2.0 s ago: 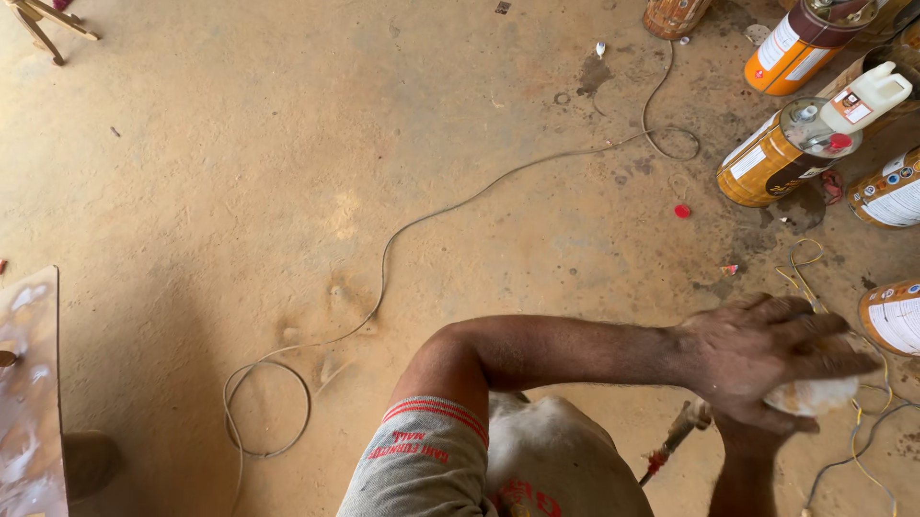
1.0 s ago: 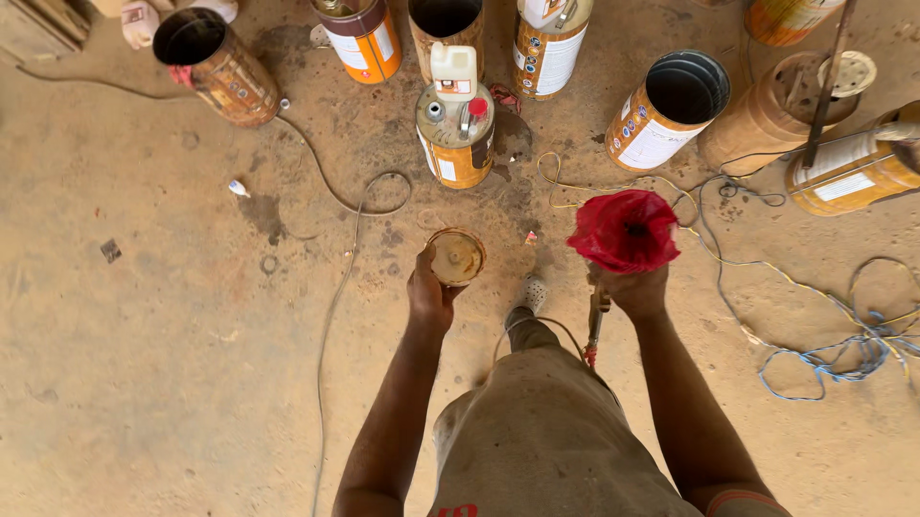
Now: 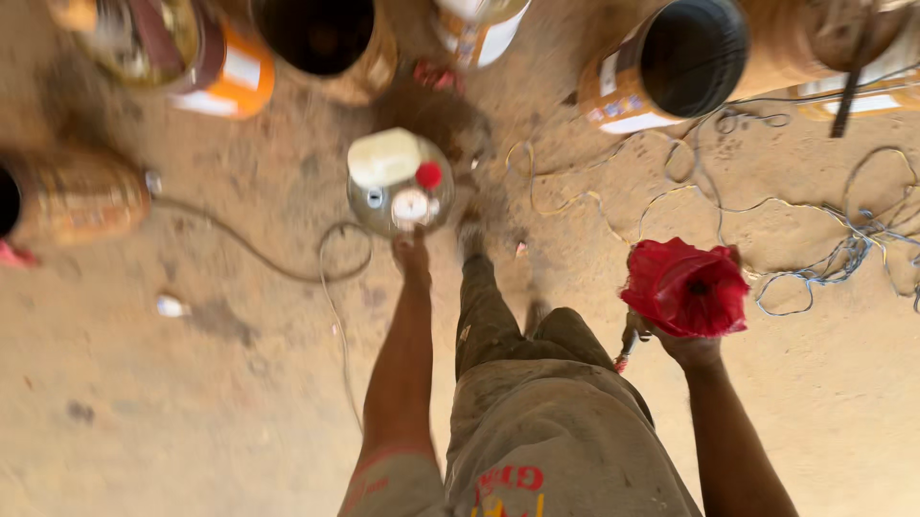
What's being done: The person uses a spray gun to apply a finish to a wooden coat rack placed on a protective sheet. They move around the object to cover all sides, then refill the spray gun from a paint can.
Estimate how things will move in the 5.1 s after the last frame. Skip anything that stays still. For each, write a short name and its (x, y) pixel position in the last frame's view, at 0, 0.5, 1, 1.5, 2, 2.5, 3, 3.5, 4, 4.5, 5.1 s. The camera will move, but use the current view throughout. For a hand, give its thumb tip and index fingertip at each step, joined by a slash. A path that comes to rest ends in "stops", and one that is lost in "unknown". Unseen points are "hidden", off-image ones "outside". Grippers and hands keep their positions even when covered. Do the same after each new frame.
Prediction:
spray gun with red cloth-lined cup: (681, 293) (695, 272) (763, 231) (797, 175) (899, 143) (831, 190) (721, 246) (654, 280) (608, 303) (606, 309) (647, 259)
round spray gun cup lid: (411, 207) (497, 250) hidden hidden hidden hidden hidden hidden hidden hidden hidden
small stained scoop cup: hidden hidden (658, 63) (658, 63) (658, 63) (658, 63) (658, 63) hidden hidden hidden (685, 78)
left hand: (421, 209)/(395, 221) (757, 276)/(786, 226) (902, 242)/(906, 230) (905, 187)/(903, 185) outside outside (616, 89)/(611, 81) (577, 103)/(575, 98) (595, 117)/(591, 117) (558, 115)/(553, 114) (638, 100)/(639, 98)
right hand: (630, 304)/(655, 269) (633, 288)/(693, 231) (681, 238)/(724, 181) (728, 172)/(774, 129) (792, 106)/(857, 90) (798, 147)/(845, 145) unknown

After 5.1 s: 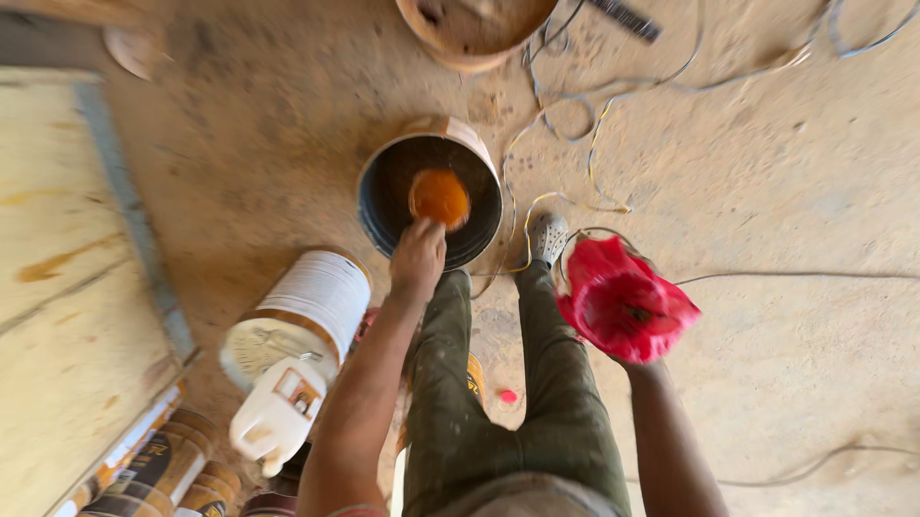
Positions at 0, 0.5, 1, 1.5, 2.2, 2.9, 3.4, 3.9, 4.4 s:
spray gun with red cloth-lined cup: (625, 300) (532, 237) (498, 264) (516, 343) (520, 345) (515, 333) (518, 342) (507, 309) (495, 271)
small stained scoop cup: (438, 200) (394, 413) (365, 382) (374, 392) (374, 405) (375, 407) (381, 423) (390, 429) (395, 434)
left hand: (441, 238)/(440, 235) (362, 430)/(360, 419) (319, 419)/(318, 396) (321, 435)/(319, 408) (323, 449)/(320, 419) (323, 457)/(318, 421) (331, 466)/(323, 433) (341, 469)/(337, 435) (350, 479)/(347, 431)
right hand: (597, 310)/(621, 281) (488, 283)/(493, 231) (421, 284)/(434, 210) (415, 363)/(445, 289) (443, 355)/(462, 289) (429, 349)/(462, 278) (435, 364)/(464, 291) (438, 322)/(456, 261) (436, 290)/(450, 240)

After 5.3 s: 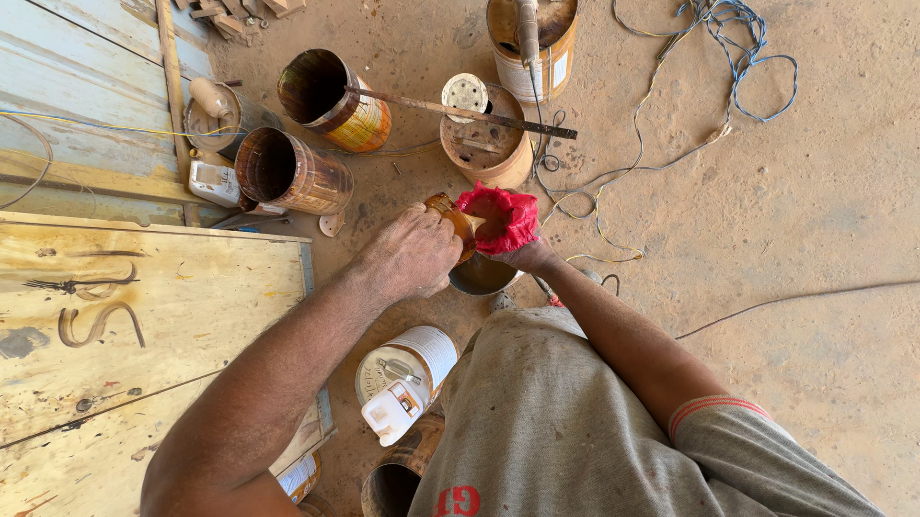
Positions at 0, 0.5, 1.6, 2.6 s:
left hand: (440, 271)/(437, 252) (442, 271)/(440, 254) (447, 277)/(443, 264) (453, 284)/(447, 271)
right hand: (478, 239)/(477, 204) (476, 245)/(478, 205) (478, 253)/(483, 215) (479, 261)/(482, 218)

